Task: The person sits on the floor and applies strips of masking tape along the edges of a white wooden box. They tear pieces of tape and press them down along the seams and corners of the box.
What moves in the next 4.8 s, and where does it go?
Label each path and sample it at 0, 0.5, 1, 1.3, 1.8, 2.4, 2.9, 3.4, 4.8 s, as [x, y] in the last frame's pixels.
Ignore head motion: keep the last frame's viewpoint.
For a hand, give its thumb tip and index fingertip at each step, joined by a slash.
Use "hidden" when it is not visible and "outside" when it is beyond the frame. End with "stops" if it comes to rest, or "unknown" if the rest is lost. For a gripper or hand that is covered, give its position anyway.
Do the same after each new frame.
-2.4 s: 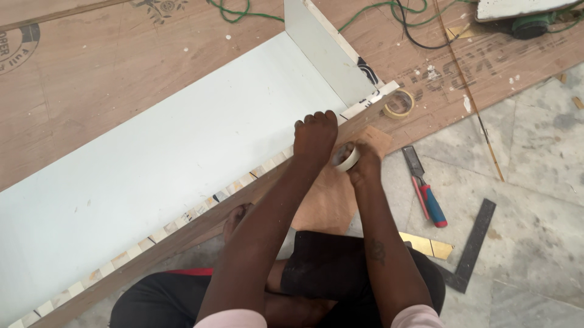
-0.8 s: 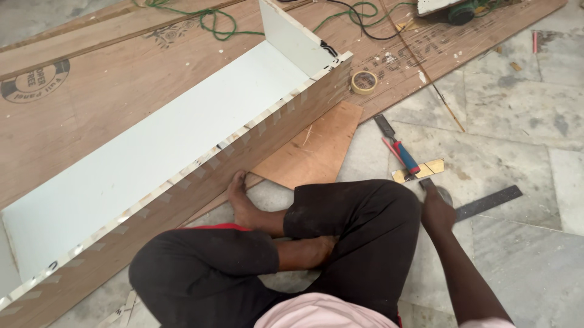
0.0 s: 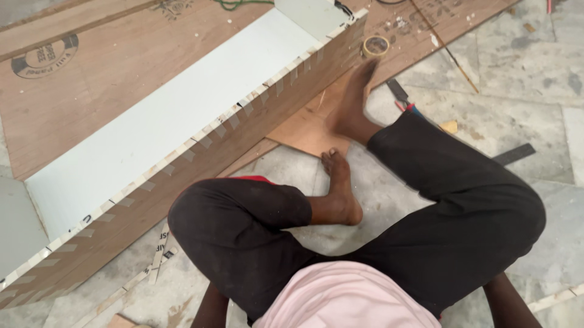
left hand: [254, 242]/[232, 208] [367, 149]/[377, 99] [412, 110]/[401, 77] [394, 85]/[388, 84] [392, 97]/[392, 97] [398, 143]/[389, 115] [408, 112]/[407, 122] [288, 143]/[278, 151] [332, 53]/[339, 47]
right hand: [456, 220]/[475, 208] [466, 248]/[492, 233] [465, 244]/[493, 228] [452, 223]/[482, 207] [391, 113]/[424, 90] [371, 62]/[406, 41] [365, 54]/[388, 39] [394, 49]/[401, 29] [381, 29]/[382, 23]

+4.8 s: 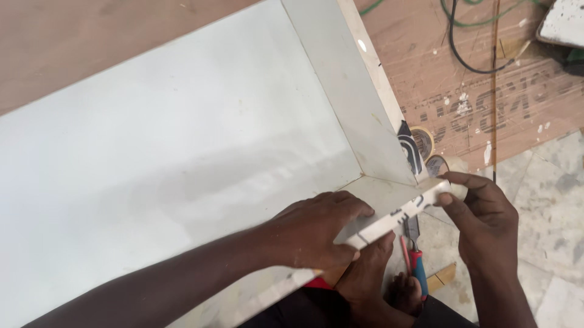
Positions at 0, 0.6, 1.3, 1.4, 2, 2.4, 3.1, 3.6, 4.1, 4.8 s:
white masking tape roll: [446, 177] [446, 179] [455, 174] [455, 173] [448, 172] [440, 171] [468, 210] [409, 304] [376, 296] [363, 253]
left hand: [353, 257]/[366, 211] [407, 235]/[406, 192] [405, 208]/[417, 208] [397, 208]/[409, 209] [371, 234]/[365, 233] [407, 192]/[402, 196] [365, 185]/[350, 187] [421, 327]/[425, 302] [373, 291]/[368, 288] [362, 186]/[348, 184]
right hand: [444, 197]/[449, 177] [463, 208]/[455, 195] [472, 196]/[462, 193] [471, 195]/[462, 194] [455, 187]/[448, 180] [444, 182]/[436, 174] [462, 219]/[479, 195] [398, 306]/[431, 264] [370, 308]/[390, 263] [371, 243]/[361, 219]

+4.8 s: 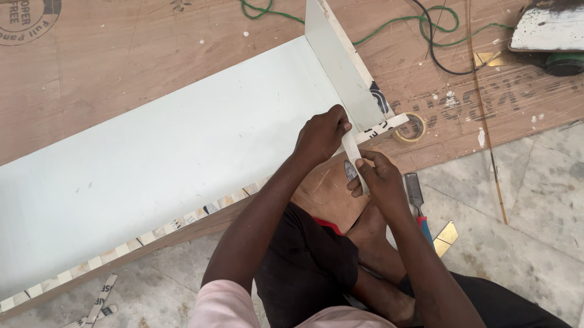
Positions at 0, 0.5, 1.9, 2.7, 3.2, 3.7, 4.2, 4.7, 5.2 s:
white masking tape roll: [356, 176] [355, 178] [355, 178] [352, 175] [349, 174] [346, 173] [346, 172] [347, 177] [342, 177]
left hand: [350, 123]/[342, 125] [350, 128]/[340, 129] [346, 125]/[339, 126] [345, 125]/[337, 127] [345, 135]/[338, 136] [348, 139]/[343, 141] [350, 136]/[335, 145] [348, 154]/[339, 144] [340, 154]/[339, 143]
right hand: [359, 162]/[355, 155] [357, 159]/[353, 157] [356, 159]/[352, 155] [354, 157]/[350, 157] [350, 155]/[347, 159] [347, 153]/[351, 157] [347, 151]/[351, 157] [349, 155]/[345, 155] [347, 153]/[342, 154]

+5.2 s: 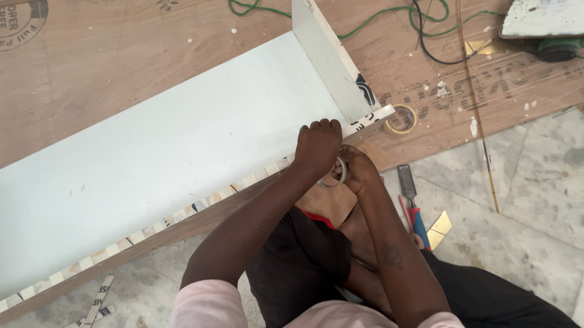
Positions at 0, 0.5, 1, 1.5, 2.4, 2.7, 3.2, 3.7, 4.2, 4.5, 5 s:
white masking tape roll: [333, 171] [332, 181] [379, 184] [372, 187] [369, 192] [367, 192] [378, 166] [409, 158] [401, 145] [419, 143] [422, 125]
left hand: [331, 148]/[329, 137] [326, 132]/[327, 129] [324, 128]/[329, 125] [338, 128]/[332, 119] [336, 129]/[352, 100] [334, 126]/[343, 105] [328, 134]/[343, 110] [316, 161]/[312, 129] [329, 129]/[336, 133] [331, 117]/[352, 132] [368, 134]/[377, 134]
right hand: [338, 148]/[333, 149] [337, 155]/[334, 156] [382, 165]/[387, 164] [372, 171]/[379, 167] [372, 177]/[378, 172] [369, 179]/[376, 173] [371, 165]/[385, 156] [396, 163]/[417, 151] [391, 156]/[421, 145] [410, 150]/[442, 146] [413, 131]/[448, 125]

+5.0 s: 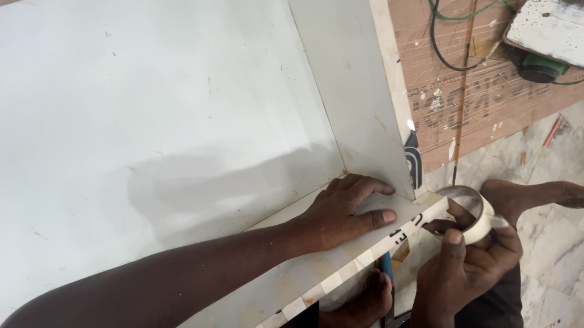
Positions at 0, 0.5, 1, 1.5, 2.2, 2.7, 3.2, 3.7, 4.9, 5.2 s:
white masking tape roll: [462, 214] [454, 216] [454, 217] [452, 215] [451, 212] [457, 302] [416, 301] [387, 257] [375, 249] [374, 247]
left hand: [392, 218]/[386, 194] [413, 207]/[378, 192] [398, 199]/[376, 189] [395, 194]/[381, 195] [375, 181]/[369, 179] outside/[478, 301] [420, 294]/[409, 295] [396, 192]/[381, 190] [371, 165]/[355, 167] [369, 163]/[353, 166]
right hand: [456, 229]/[495, 225] [441, 222]/[480, 217] [438, 217]/[475, 205] [435, 213]/[472, 199] [436, 215]/[469, 197] [441, 300]/[454, 267] [407, 311]/[420, 268] [404, 248]/[387, 223] [386, 237]/[371, 215] [383, 236]/[369, 219]

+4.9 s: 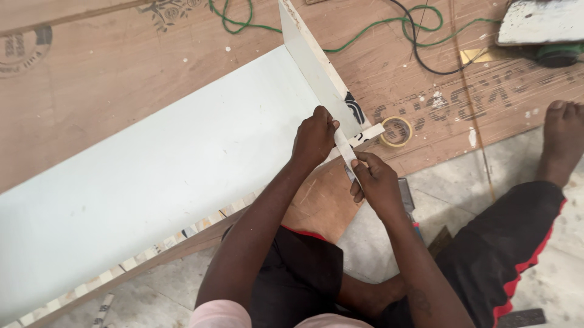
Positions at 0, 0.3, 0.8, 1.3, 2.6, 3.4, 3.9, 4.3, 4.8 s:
white masking tape roll: [354, 178] [353, 176] [352, 179] [347, 179] [346, 179] [336, 186] [375, 168] [371, 163] [366, 171]
left hand: [336, 120]/[327, 123] [336, 120]/[327, 123] [335, 122]/[326, 124] [335, 132]/[329, 136] [349, 155]/[338, 146] [337, 154]/[340, 145] [349, 134]/[340, 146] [350, 142]/[345, 152] [345, 150]/[349, 153]
right hand: [353, 162]/[350, 157] [352, 162]/[348, 159] [351, 163]/[349, 161] [346, 160]/[348, 164] [350, 156]/[347, 160] [344, 161]/[340, 165] [351, 165]/[379, 158] [345, 161]/[377, 153] [352, 177]/[372, 166]

